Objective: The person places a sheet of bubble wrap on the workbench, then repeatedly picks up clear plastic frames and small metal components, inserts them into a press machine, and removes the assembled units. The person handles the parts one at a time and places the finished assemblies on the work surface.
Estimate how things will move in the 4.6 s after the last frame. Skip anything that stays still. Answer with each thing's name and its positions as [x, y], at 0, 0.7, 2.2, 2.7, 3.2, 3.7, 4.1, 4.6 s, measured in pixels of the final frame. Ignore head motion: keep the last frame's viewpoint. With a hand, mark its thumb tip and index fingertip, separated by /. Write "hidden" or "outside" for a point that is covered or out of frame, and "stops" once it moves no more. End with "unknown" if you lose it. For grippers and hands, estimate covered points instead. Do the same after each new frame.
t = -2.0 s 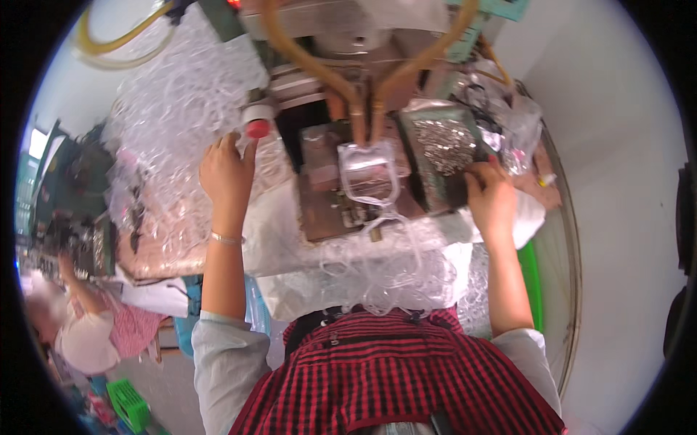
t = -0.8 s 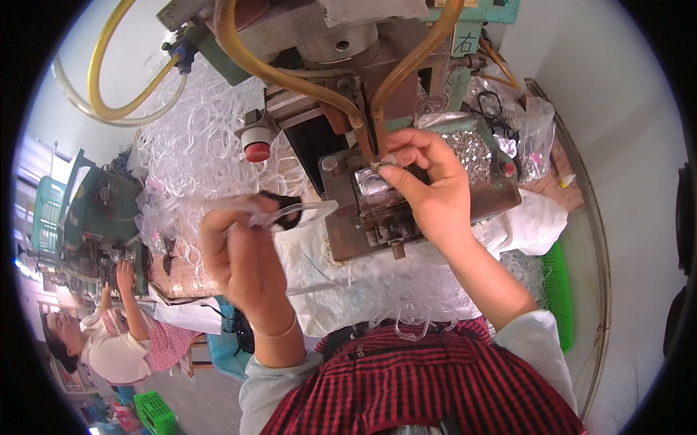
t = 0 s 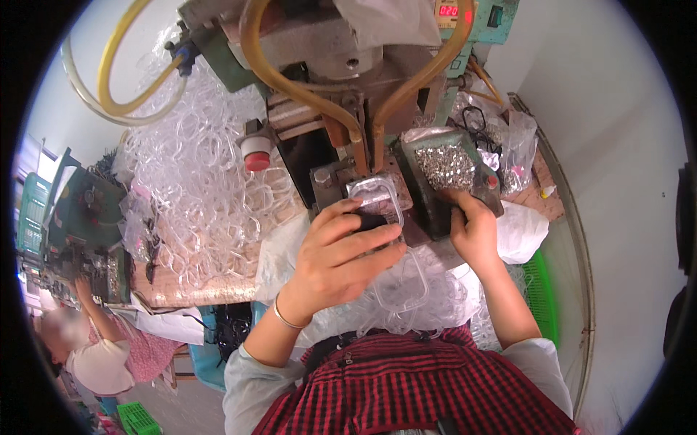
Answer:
clear plastic eyeglass frame: hidden hidden [217, 213] [377, 270] [376, 254] [381, 254] [366, 271] [396, 233]
left hand: [379, 259]/[396, 250] [381, 271]/[393, 263] [229, 191]/[220, 187] [390, 263]/[391, 268] [409, 286]/[409, 247] [397, 249]/[416, 236] [384, 266]/[401, 257] [399, 223]/[416, 237]
right hand: [461, 208]/[446, 188] [465, 183]/[470, 178] [368, 181]/[384, 134] [456, 186]/[462, 163] [427, 320]/[436, 306] [416, 304]/[421, 306] [435, 287]/[434, 278] [453, 193]/[458, 185]

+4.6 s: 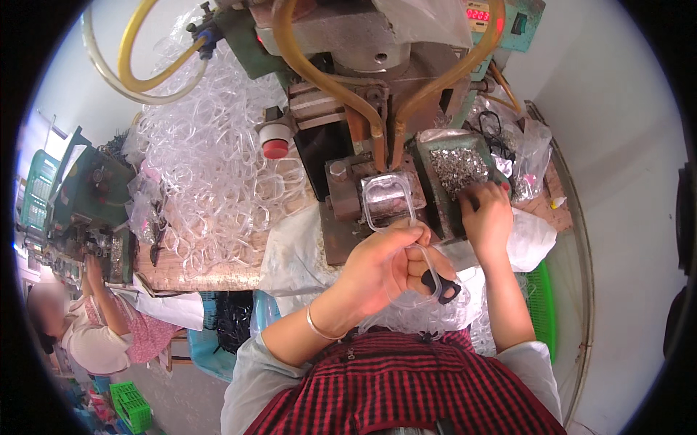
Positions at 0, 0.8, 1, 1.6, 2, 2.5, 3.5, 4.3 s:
clear plastic eyeglass frame: hidden hidden hidden [193, 127] [363, 321] [265, 163] [405, 239] [405, 239]
left hand: [413, 223]/[428, 239] [329, 247]/[344, 241] [217, 192]/[213, 189] [197, 129]/[203, 122] [375, 331]/[385, 332] [264, 177]/[267, 156] [369, 283]/[378, 267] [222, 192]/[218, 188]
right hand: [466, 197]/[472, 190] [479, 203]/[480, 194] [477, 186]/[477, 176] [478, 197]/[481, 192] [435, 181]/[435, 170] [394, 191]/[408, 145] [488, 203]/[490, 196] [464, 208]/[468, 191]

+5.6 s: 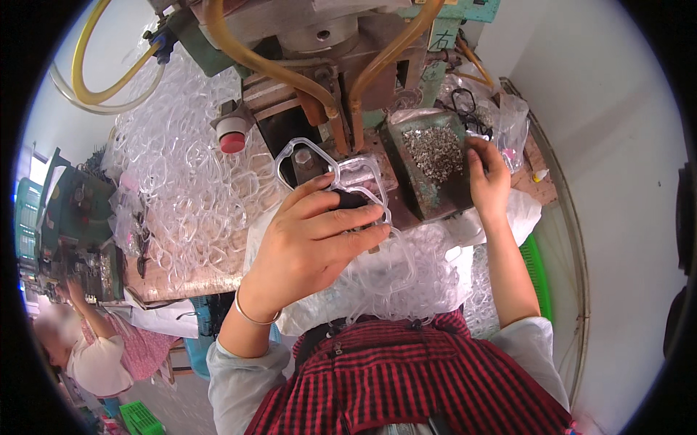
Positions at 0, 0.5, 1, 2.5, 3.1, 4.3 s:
clear plastic eyeglass frame: [333, 183] [332, 192] [331, 188] [297, 214] [373, 221] [390, 221]
left hand: [355, 247]/[381, 234] [258, 248]/[243, 231] [313, 201]/[298, 208] [259, 222]/[267, 211] [359, 244]/[377, 231] [253, 201]/[245, 208]
right hand: [471, 149]/[470, 141] [451, 180]/[457, 177] [439, 178]/[445, 171] [375, 193]/[372, 137] [455, 184]/[456, 176] [445, 175]/[441, 168]

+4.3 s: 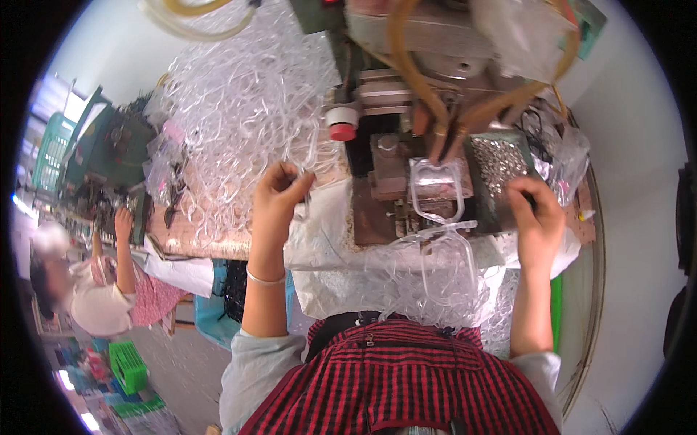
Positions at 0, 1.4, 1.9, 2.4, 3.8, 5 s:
clear plastic eyeglass frame: [305, 174] [298, 122] [433, 230] [434, 225] [450, 226] hidden
left hand: [311, 175]/[300, 181] [305, 139]/[305, 101] [429, 245]/[450, 240] [426, 243]/[455, 241] [218, 167]/[236, 127] [328, 152]/[321, 141]
right hand: [511, 194]/[509, 186] [434, 157]/[458, 113] [499, 209]/[498, 190] [505, 200]/[508, 192] [526, 178]/[530, 170] [450, 182]/[468, 130]

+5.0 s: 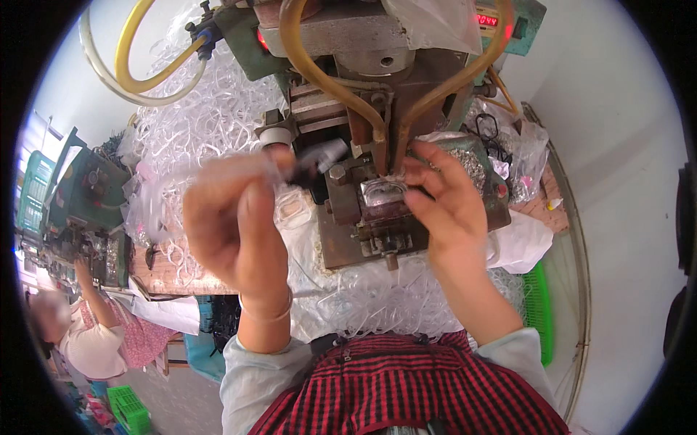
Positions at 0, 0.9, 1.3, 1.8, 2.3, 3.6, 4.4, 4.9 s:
clear plastic eyeglass frame: [267, 174] [408, 240] [406, 242] [406, 242] [406, 242] hidden hidden hidden
clear plastic eyeglass frame: hidden hidden hidden [271, 235] [262, 204] [420, 235] [411, 235] [411, 235]
clear plastic eyeglass frame: hidden hidden hidden hidden hidden hidden [176, 254] [278, 279]
left hand: [274, 195]/[266, 186] [386, 269]/[399, 257] [241, 252]/[237, 240] [238, 218]/[238, 230] [242, 175]/[229, 190] [421, 322]/[419, 299] [187, 238]/[185, 237] [312, 286]/[310, 267]
right hand: [400, 200]/[411, 149] [467, 205]/[472, 200] [466, 189]/[468, 178] [471, 212]/[472, 199] [391, 181]/[403, 144] [481, 202]/[488, 194] [493, 194]/[493, 185] [482, 193]/[483, 183]

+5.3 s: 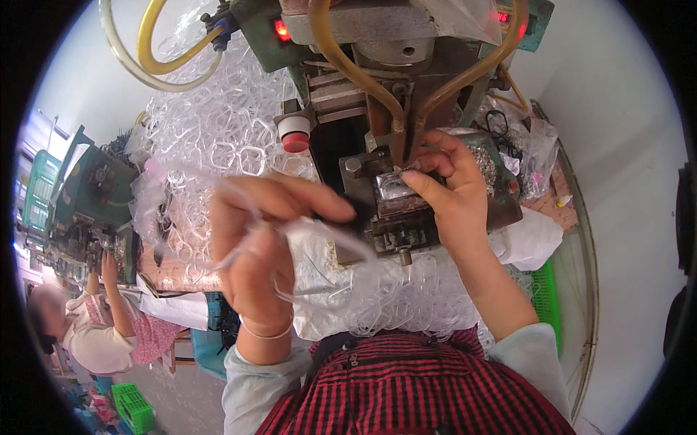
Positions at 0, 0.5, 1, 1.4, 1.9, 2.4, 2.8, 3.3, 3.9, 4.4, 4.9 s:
clear plastic eyeglass frame: [267, 226] [251, 163] [420, 235] [416, 234] [418, 235] [418, 235] [418, 235] hidden hidden hidden hidden
clear plastic eyeglass frame: hidden hidden hidden hidden hidden [180, 243] [276, 276] [291, 138] [416, 236] [424, 226] [458, 214]
left hand: [279, 218]/[292, 204] [266, 148]/[279, 140] [423, 223]/[433, 235] [419, 219]/[432, 232] [209, 252]/[206, 248] [178, 252]/[170, 242] [275, 262]/[270, 249] [289, 154]/[285, 126] [402, 255]/[423, 243] [401, 260]/[421, 242] [166, 227]/[156, 230]
right hand: [405, 177]/[419, 137] [407, 177]/[419, 138] [480, 206]/[473, 190] [480, 200]/[483, 191] [492, 189]/[496, 175] [501, 202]/[500, 192] [411, 174]/[428, 138] [400, 174]/[411, 139] [481, 206]/[469, 190] [478, 202]/[485, 196] [493, 184]/[492, 171]

